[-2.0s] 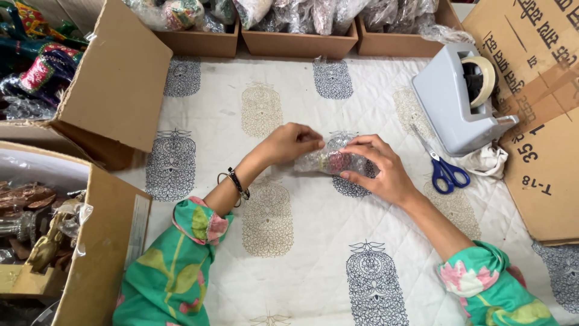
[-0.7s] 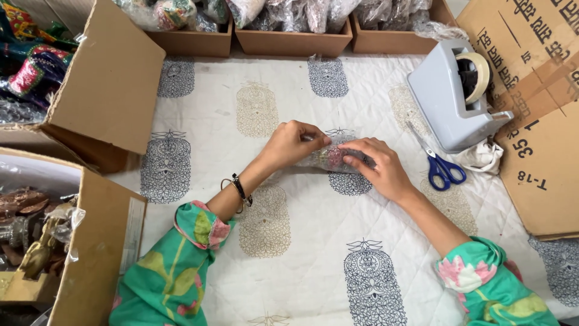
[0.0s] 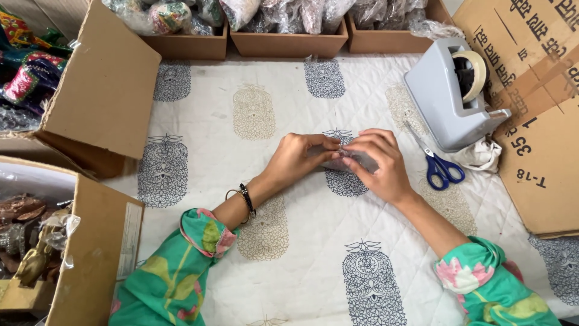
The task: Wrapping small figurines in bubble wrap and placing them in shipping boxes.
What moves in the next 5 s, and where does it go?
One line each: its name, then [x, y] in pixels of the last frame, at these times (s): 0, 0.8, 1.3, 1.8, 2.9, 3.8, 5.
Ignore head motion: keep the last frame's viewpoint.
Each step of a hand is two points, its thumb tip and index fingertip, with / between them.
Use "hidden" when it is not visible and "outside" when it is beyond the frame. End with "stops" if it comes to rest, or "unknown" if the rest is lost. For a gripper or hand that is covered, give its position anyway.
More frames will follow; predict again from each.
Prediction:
small pink figurine in bubble wrap: [337, 157] [336, 145] [332, 142] stops
piece of clear tape: hidden hidden hidden hidden hidden [481, 103] [495, 108]
left hand: [334, 156]/[335, 146] [332, 150]/[329, 134] [328, 148]/[324, 132] [330, 149]/[326, 133] [330, 147]/[327, 132] stops
right hand: [345, 161]/[348, 145] [371, 152]/[365, 150] unknown

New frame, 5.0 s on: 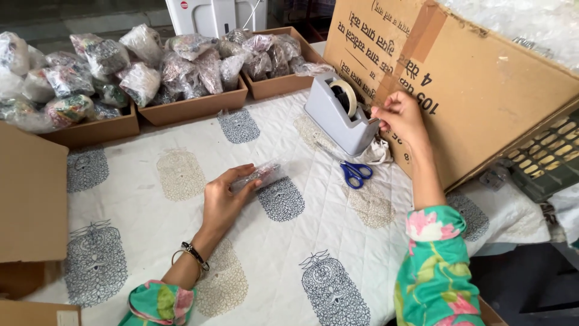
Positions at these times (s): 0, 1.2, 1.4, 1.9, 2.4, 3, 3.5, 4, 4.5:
small pink figurine in bubble wrap: [259, 177] [259, 175] [260, 175] [265, 174] [268, 172] [266, 168] [270, 172] [271, 172] [271, 177]
piece of clear tape: [372, 114] [377, 125] [378, 124] [323, 142] [284, 175] [287, 173] [285, 174] [280, 177] [279, 176]
left hand: [259, 183]/[251, 168] [259, 184]/[252, 171] [259, 184]/[253, 171] [268, 184]/[248, 149] [265, 189]/[264, 160] [262, 187]/[271, 164] [265, 191]/[273, 180] [268, 191]/[268, 184] [273, 187]/[269, 180]
right hand: [374, 109]/[386, 106] [380, 126]/[391, 122] [380, 124]/[391, 120] [330, 142]/[339, 135] [287, 175]/[295, 170] [289, 175]/[300, 172] [288, 175]/[298, 171] [282, 179]/[294, 176] [283, 177]/[292, 178]

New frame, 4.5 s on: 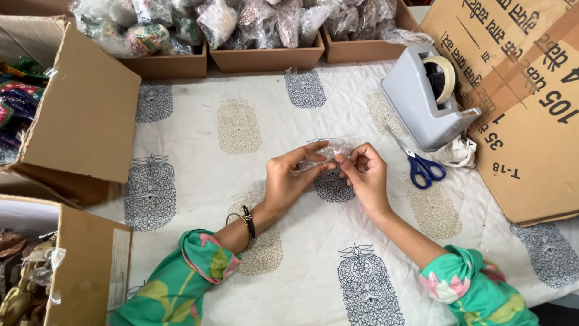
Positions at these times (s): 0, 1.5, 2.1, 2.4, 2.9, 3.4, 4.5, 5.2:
small pink figurine in bubble wrap: [327, 155] [326, 149] [350, 142] [331, 144] [329, 156] [333, 158] [330, 157] [338, 158]
left hand: [327, 167]/[325, 158] [314, 150]/[300, 127] [321, 158]/[313, 135] [309, 149]/[311, 136] [322, 156]/[315, 133] [324, 157]/[322, 144] [315, 155]/[321, 144] [329, 165]/[316, 130]
right hand: [339, 158]/[349, 161] [339, 157]/[340, 148] [374, 138]/[368, 134] [359, 147]/[367, 128] [332, 168]/[336, 148] [337, 163]/[342, 146] [329, 165]/[331, 152] [341, 160]/[342, 142]

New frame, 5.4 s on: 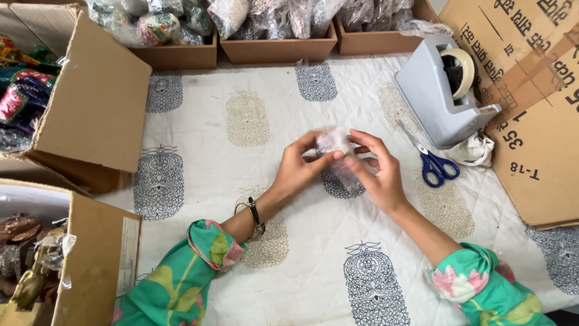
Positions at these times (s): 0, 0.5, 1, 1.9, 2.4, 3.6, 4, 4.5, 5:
small pink figurine in bubble wrap: [341, 154] [345, 145] [339, 157] [336, 163] [325, 152] [334, 159] stops
left hand: [338, 156]/[325, 126] [328, 145]/[308, 126] [331, 153]/[339, 143] [345, 168]/[341, 151] [331, 155]/[328, 138] [330, 147]/[336, 140] [335, 150]/[340, 142] stops
right hand: [352, 157]/[354, 132] [371, 143]/[381, 127] [355, 157]/[360, 130] [357, 161]/[353, 162] [345, 167]/[359, 134] [340, 176]/[334, 167] [344, 167]/[348, 150] [346, 166]/[339, 159] [347, 160]/[348, 146]

